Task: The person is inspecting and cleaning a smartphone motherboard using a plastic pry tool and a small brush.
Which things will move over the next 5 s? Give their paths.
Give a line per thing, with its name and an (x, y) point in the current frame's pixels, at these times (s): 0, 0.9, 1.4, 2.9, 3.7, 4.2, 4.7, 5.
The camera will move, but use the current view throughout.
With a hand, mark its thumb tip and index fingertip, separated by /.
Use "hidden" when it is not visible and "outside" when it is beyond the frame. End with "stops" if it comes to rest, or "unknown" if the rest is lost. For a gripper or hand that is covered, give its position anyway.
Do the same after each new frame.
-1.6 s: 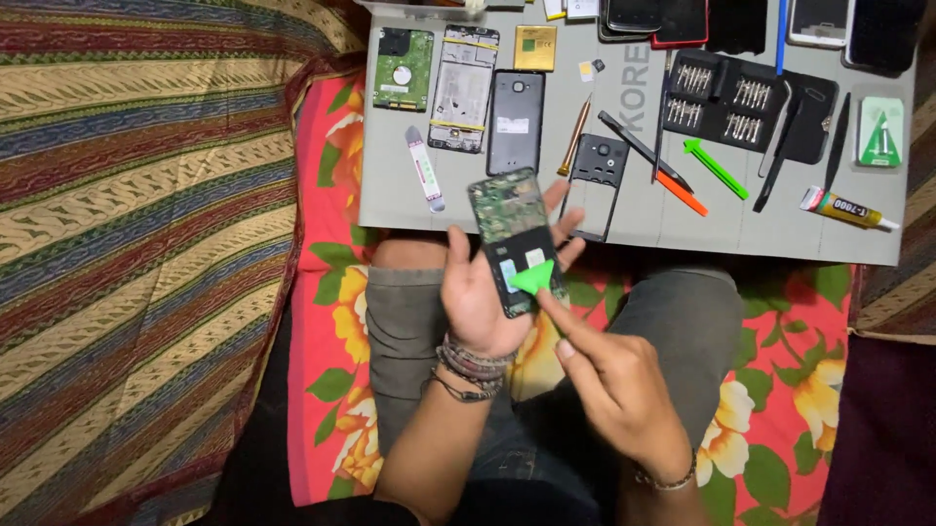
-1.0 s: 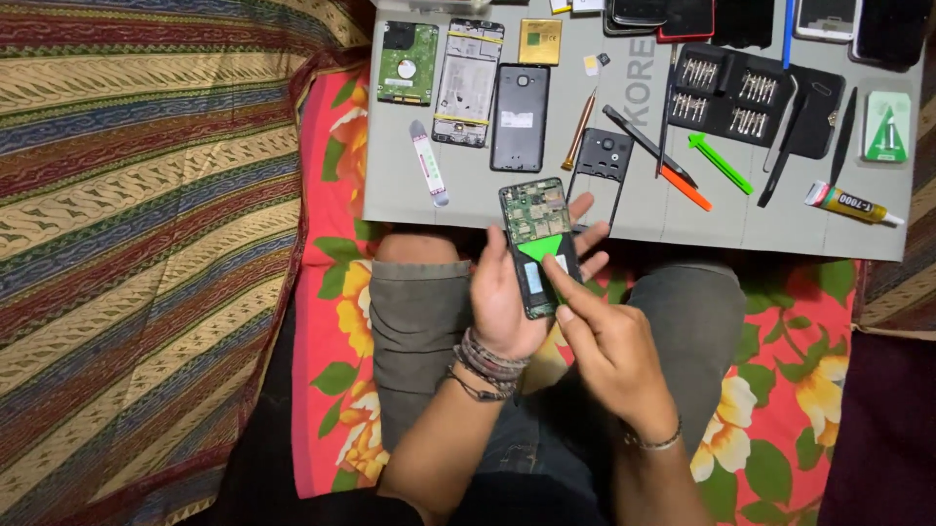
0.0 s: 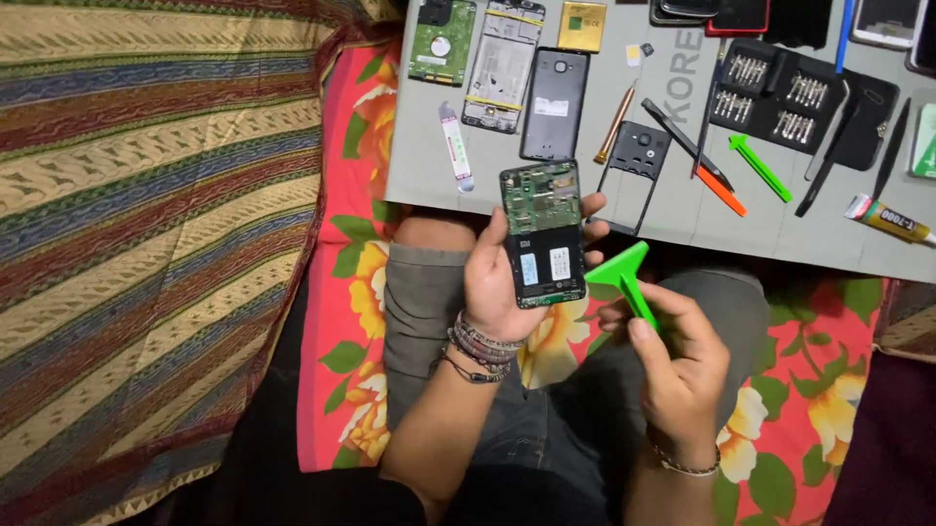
opened smartphone with exposed motherboard: (544, 234) (549, 267) (572, 287) (555, 275) (555, 156) (555, 151) (553, 157) (556, 160)
large green plastic pry tool: (638, 300) (716, 284) (721, 283) (724, 284) (706, 202) (680, 64) (648, 83) (648, 83)
small brush with dark blue handle: (706, 113) (706, 113) (706, 113) (706, 113) (706, 113) (706, 113) (706, 113) (749, 90)
left hand: (500, 208)/(565, 179) (500, 225)/(590, 232) (539, 247)/(593, 242) (522, 239)/(577, 230) (528, 109)/(585, 113) (529, 109)/(589, 116) stops
right hand: (635, 327)/(635, 289) (674, 281)/(697, 279) (677, 284)/(693, 285) (682, 272)/(694, 274) (689, 210)/(689, 189) (666, 87)/(686, 53) (705, 110)/(720, 91) (709, 125)/(714, 108)

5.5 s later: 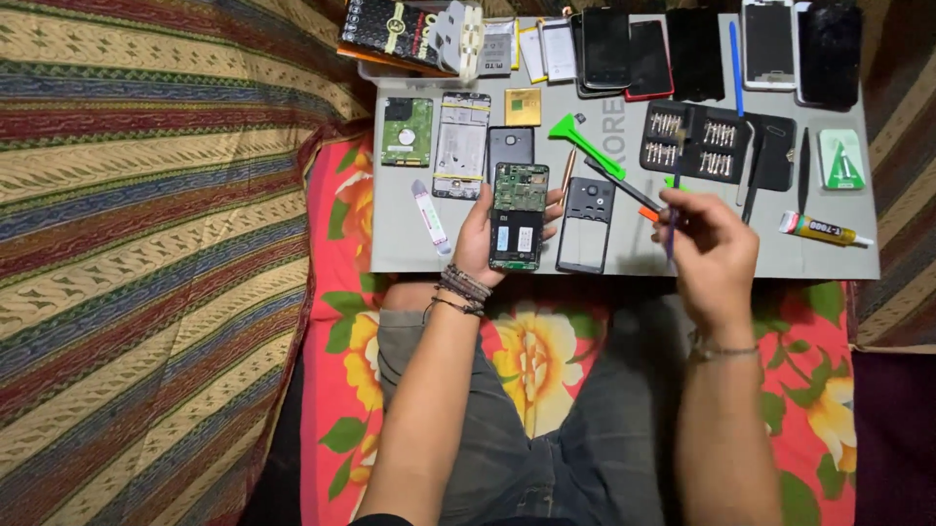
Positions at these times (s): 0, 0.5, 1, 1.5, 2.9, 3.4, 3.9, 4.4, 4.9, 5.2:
opened smartphone with exposed motherboard: (518, 218) (482, 252) (462, 283) (463, 288) (464, 290) (464, 275) (420, 195) (416, 198) stops
small brush with dark blue handle: (674, 202) (589, 271) (472, 202) (429, 207) (364, 193) (440, 77) (448, 29) (389, 14) (361, 9) (398, 30)
gold square phone battery: (522, 107) (522, 107) (522, 107) (522, 107) (522, 107) (522, 107) (521, 101) (504, 67) (484, 61) (486, 79)
left hand: (483, 179)/(540, 179) (481, 239)/(477, 221) (460, 275)/(453, 264) (460, 279)/(455, 269) (462, 282)/(461, 273) (460, 271)/(457, 256) (411, 189)/(406, 168) (408, 188)/(406, 169) (395, 189)/(404, 172) (387, 189)/(400, 177)
right hand: (660, 228)/(665, 195) (601, 302)/(588, 291) (515, 223)/(512, 207) (523, 215)/(514, 205) (463, 201)/(458, 196) (523, 123)/(530, 101) (516, 107)/(533, 82) (503, 70)/(520, 43) (513, 44)/(506, 24) (511, 79)/(506, 52)

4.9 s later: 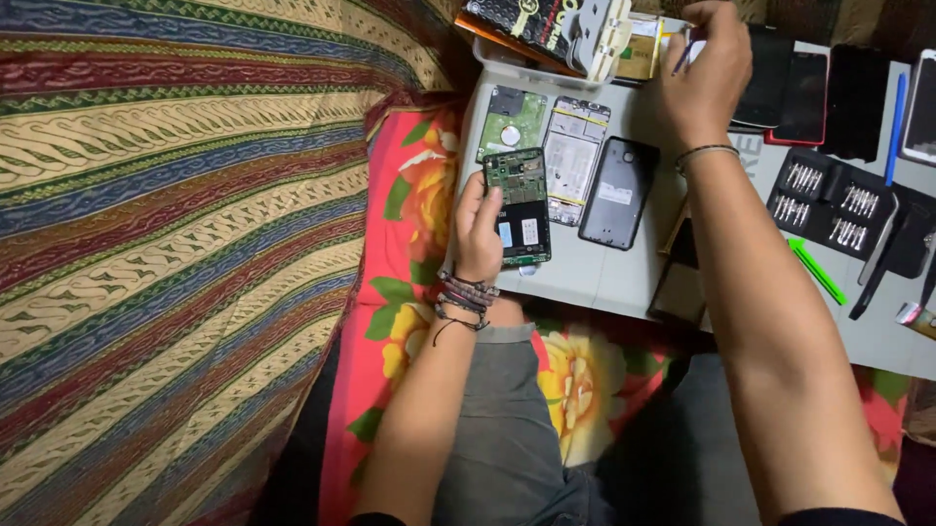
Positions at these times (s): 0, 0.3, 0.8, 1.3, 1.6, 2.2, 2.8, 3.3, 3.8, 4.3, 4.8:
opened smartphone with exposed motherboard: (518, 207) (515, 207) (509, 201) (511, 199) (512, 201) (512, 206) (576, 260) (641, 319) (580, 282) (494, 174) (499, 173)
small brush with dark blue handle: (687, 50) (659, 70) (654, 34) (640, 52) (655, 39) (736, 45) (751, 277) (742, 345) (800, 339) (739, 63) (688, 38)
gold square phone battery: (638, 56) (619, 73) stops
silver phone battery with yellow edges: (643, 26) (643, 26) (643, 26) (643, 26) (627, 46) (668, 24) (639, 272) (642, 344) (685, 308) (658, 69) (628, 54)
left hand: (496, 193)/(510, 173) (487, 192)/(505, 180) (455, 189)/(486, 159) (461, 184)/(491, 156) (465, 185)/(495, 158) (464, 192)/(479, 168) (516, 226)/(541, 193) (581, 285)/(631, 262) (519, 244)/(571, 222) (434, 145)/(480, 119) (446, 148)/(490, 121)
right hand: (681, 42)/(687, 17) (649, 78)/(659, 45) (657, 35)/(650, 31) (651, 42)/(648, 38) (667, 69)/(663, 26) (706, 31)/(724, 22) (696, 272)/(745, 282) (684, 338)/(723, 348) (745, 311)/(784, 325) (699, 62)/(727, 45) (665, 42)/(679, 25)

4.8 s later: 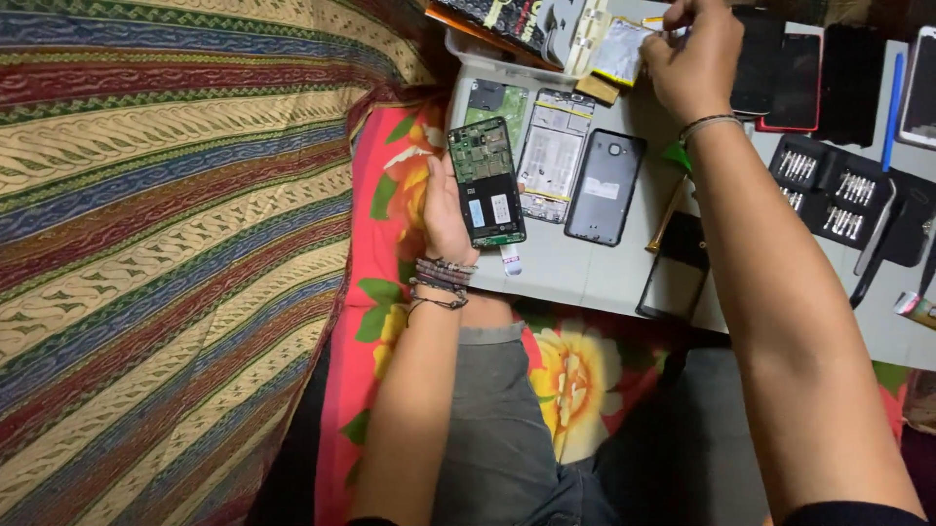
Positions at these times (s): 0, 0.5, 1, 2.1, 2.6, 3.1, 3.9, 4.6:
opened smartphone with exposed motherboard: (487, 183) (483, 188) (481, 189) (483, 185) (483, 186) (504, 191) (601, 249) (590, 241)
small brush with dark blue handle: (682, 35) (637, 49) (643, 39) (637, 48) (731, 65) (736, 241) (708, 355) (626, 323)
gold square phone battery: (597, 89) (592, 94) (607, 62) (607, 68) (617, 69) stops
left hand: (431, 159)/(476, 129) (426, 166)/(474, 137) (425, 165)/(473, 135) (426, 162)/(475, 140) (425, 159)/(477, 137) (458, 174)/(482, 131) (574, 220)/(571, 190) (542, 200)/(603, 196)
right hand: (658, 39)/(671, 22) (607, 104)/(626, 61) (622, 67)/(632, 46) (617, 83)/(619, 65) (714, 50)/(709, 31) (739, 234)/(731, 194) (701, 348)/(695, 329) (612, 319)/(620, 301)

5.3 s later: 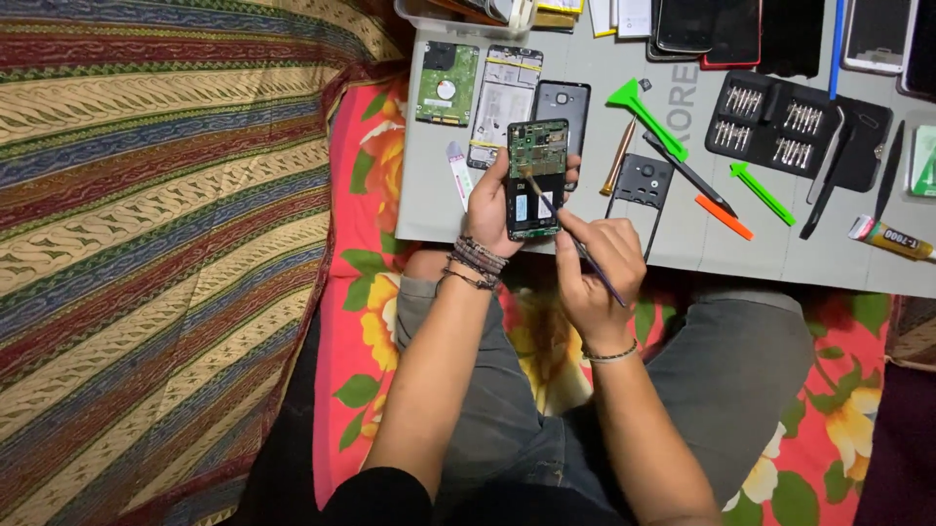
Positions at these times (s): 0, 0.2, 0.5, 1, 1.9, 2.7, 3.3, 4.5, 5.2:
small brush with dark blue handle: (575, 240) (579, 234) (580, 229) (585, 233) (590, 223) (592, 222) (589, 227) (627, 247) (641, 254)
left hand: (498, 144)/(555, 141) (502, 140)/(555, 142) (501, 142)/(557, 143) (508, 138)/(569, 147) (508, 143)/(570, 154) (507, 143)/(570, 157) (507, 144)/(570, 157) (505, 137)/(571, 156) (513, 135)/(577, 166)
right hand: (562, 229)/(559, 213) (564, 222)/(566, 205) (565, 217)/(562, 200) (566, 218)/(558, 204) (576, 209)/(559, 199) (577, 209)/(563, 192) (574, 211)/(559, 197) (612, 230)/(595, 221) (617, 228)/(599, 225)

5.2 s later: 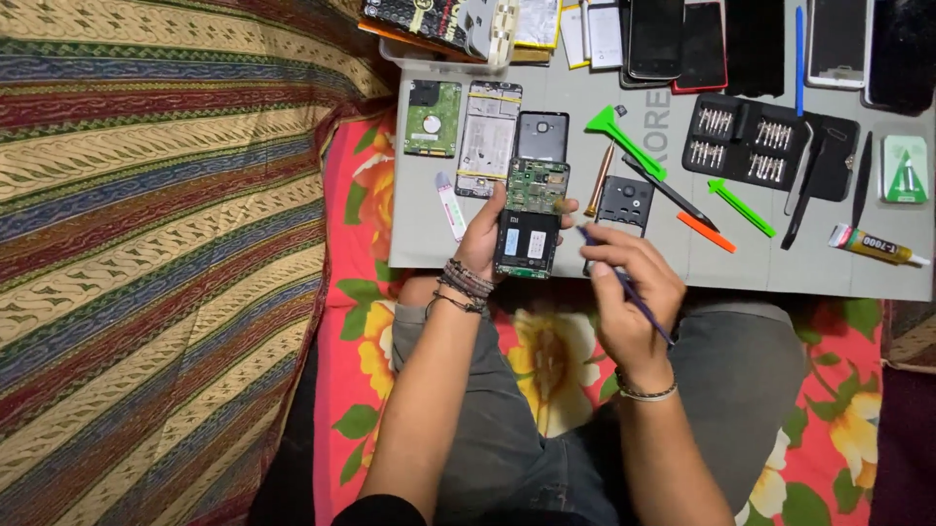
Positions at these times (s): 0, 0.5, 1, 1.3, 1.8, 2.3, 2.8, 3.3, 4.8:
opened smartphone with exposed motherboard: (532, 219) (533, 220) (527, 220) (521, 224) (520, 225) (533, 236) (552, 269) (561, 270) (559, 287)
small brush with dark blue handle: (623, 282) (627, 283) (644, 289) (650, 306) (653, 312) (689, 335) (708, 381) (712, 396) (708, 404)
left hand: (495, 169)/(560, 196) (497, 171)/(556, 191) (489, 177)/(551, 191) (485, 168)/(559, 196) (487, 167)/(561, 202) (492, 193)/(557, 194) (508, 210)/(582, 224) (525, 211)/(596, 231) (551, 269)/(555, 222)
right hand: (598, 258)/(580, 255) (610, 263)/(590, 267) (632, 268)/(616, 269) (653, 279)/(621, 293) (663, 283)/(627, 295) (725, 347)/(688, 318) (756, 412)/(716, 367) (754, 428)/(721, 386) (754, 446)/(716, 394)

